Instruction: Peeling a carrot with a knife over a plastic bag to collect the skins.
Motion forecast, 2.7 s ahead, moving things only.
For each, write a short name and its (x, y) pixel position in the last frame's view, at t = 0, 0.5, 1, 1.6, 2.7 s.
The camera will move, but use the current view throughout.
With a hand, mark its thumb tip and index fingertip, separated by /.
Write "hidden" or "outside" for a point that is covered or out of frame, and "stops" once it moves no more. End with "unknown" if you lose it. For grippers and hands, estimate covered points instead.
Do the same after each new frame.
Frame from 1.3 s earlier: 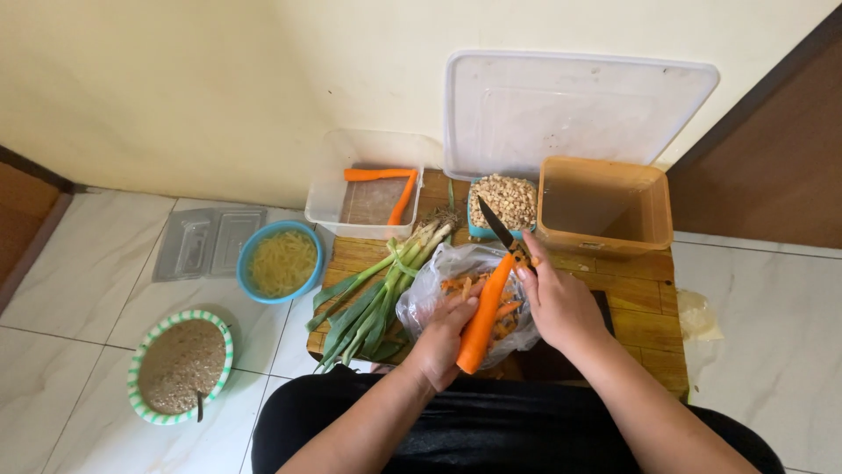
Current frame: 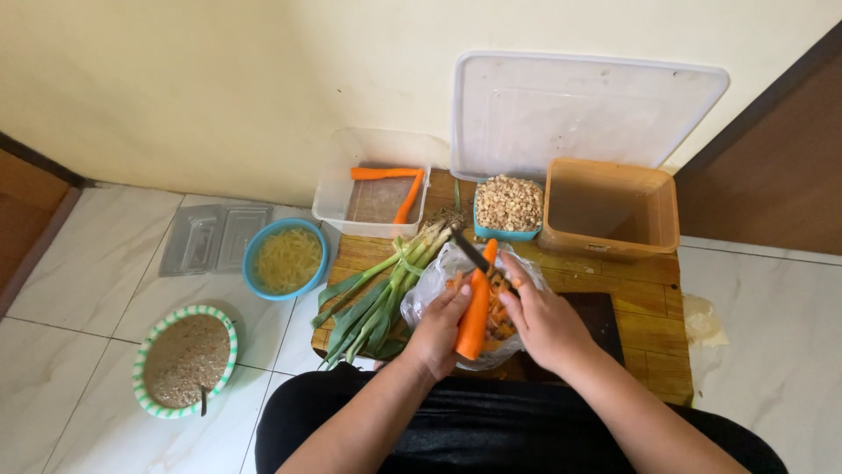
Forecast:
large orange carrot: (476, 305) (465, 286) (482, 312) (483, 316) (489, 311)
black-bladed knife with patterned handle: (487, 267) (467, 310) (497, 266) (501, 259) (488, 288)
left hand: (470, 286)/(474, 275) (450, 277)/(467, 263) (473, 290)/(492, 283) (477, 289)/(500, 290) (481, 289)/(496, 294)
right hand: (502, 297)/(502, 251) (489, 343)/(487, 288) (513, 296)/(520, 247) (515, 291)/(516, 247) (507, 320)/(517, 266)

